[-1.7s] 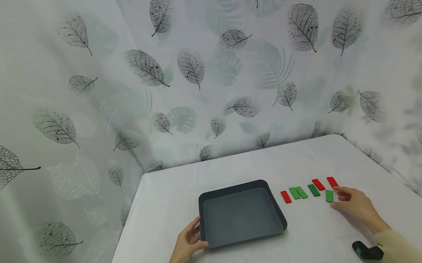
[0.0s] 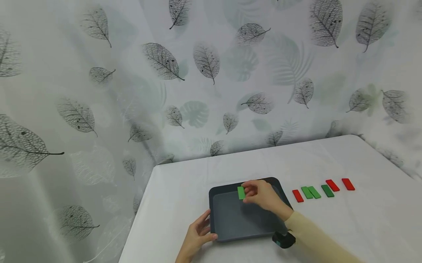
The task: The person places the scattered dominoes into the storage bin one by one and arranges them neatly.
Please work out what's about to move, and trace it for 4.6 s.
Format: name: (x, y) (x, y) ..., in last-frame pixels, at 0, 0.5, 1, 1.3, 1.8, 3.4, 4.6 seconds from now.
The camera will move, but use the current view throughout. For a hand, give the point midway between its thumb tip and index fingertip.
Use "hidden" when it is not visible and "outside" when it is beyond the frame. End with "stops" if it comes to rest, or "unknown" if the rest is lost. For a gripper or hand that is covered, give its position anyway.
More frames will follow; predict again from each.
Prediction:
light green domino: (241, 193) (220, 205) (216, 211) stops
red domino: (348, 184) (348, 184) (348, 184) (348, 184) (348, 184) (347, 183) (263, 180)
right hand: (245, 194) (224, 207) (219, 212) (219, 213) (238, 202) (353, 186) (266, 181)

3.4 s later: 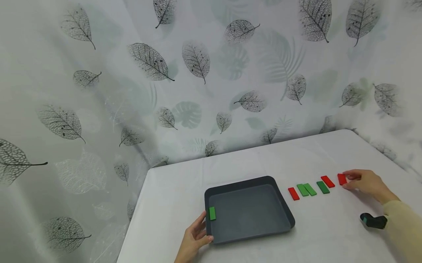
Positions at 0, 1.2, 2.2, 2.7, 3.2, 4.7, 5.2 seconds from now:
red domino: (342, 179) (258, 180) (218, 211) stops
red domino: (328, 181) (328, 181) (328, 181) (328, 181) (328, 181) (328, 179) (310, 168)
right hand: (348, 181) (261, 181) (221, 212) (220, 212) (251, 190) (331, 180) (312, 169)

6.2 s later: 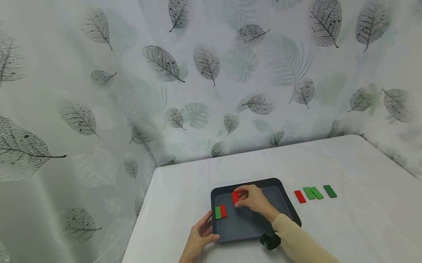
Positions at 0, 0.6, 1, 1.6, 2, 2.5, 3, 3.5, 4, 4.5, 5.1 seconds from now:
red domino: (235, 198) (230, 208) stops
dark green domino: (330, 191) (330, 191) (330, 191) (330, 191) (330, 191) (330, 191) (330, 191) (321, 182) (277, 182) (239, 201) (234, 209)
right hand: (237, 199) (232, 210) (231, 211) (252, 193) (312, 176) (330, 189) (332, 193) (322, 183) (278, 182) (242, 202) (237, 210)

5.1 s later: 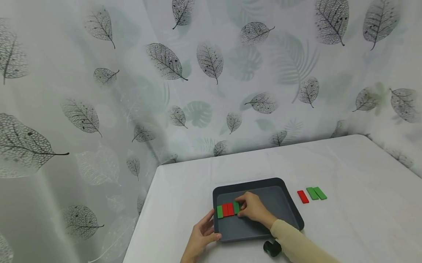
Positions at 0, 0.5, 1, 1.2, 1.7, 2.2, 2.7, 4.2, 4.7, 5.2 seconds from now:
light green domino: (320, 193) (320, 193) (320, 193) (320, 193) (320, 193) (320, 193) (319, 182) (242, 207) stops
right hand: (240, 210) (239, 209) (275, 183) (304, 176) (324, 191) (324, 194) (321, 184) (245, 209) (245, 209) (268, 190)

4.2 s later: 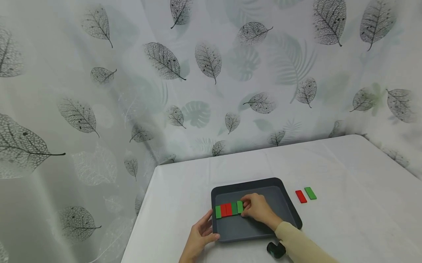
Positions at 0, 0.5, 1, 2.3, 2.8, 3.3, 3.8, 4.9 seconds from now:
light green domino: (311, 193) (311, 193) (311, 193) (311, 190) (297, 178) (258, 195) (246, 204) (245, 207)
right hand: (244, 209) (243, 209) (266, 190) (314, 191) (299, 180) (261, 196) (249, 207) (256, 200)

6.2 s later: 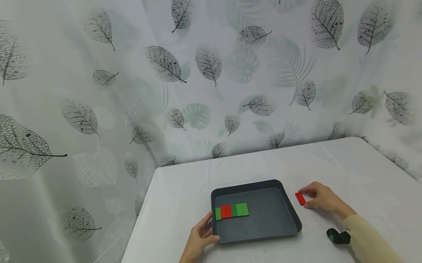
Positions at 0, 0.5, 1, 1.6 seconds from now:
red domino: (301, 199) (297, 183) (267, 190) hidden
right hand: (305, 200) (299, 185) (270, 192) unknown

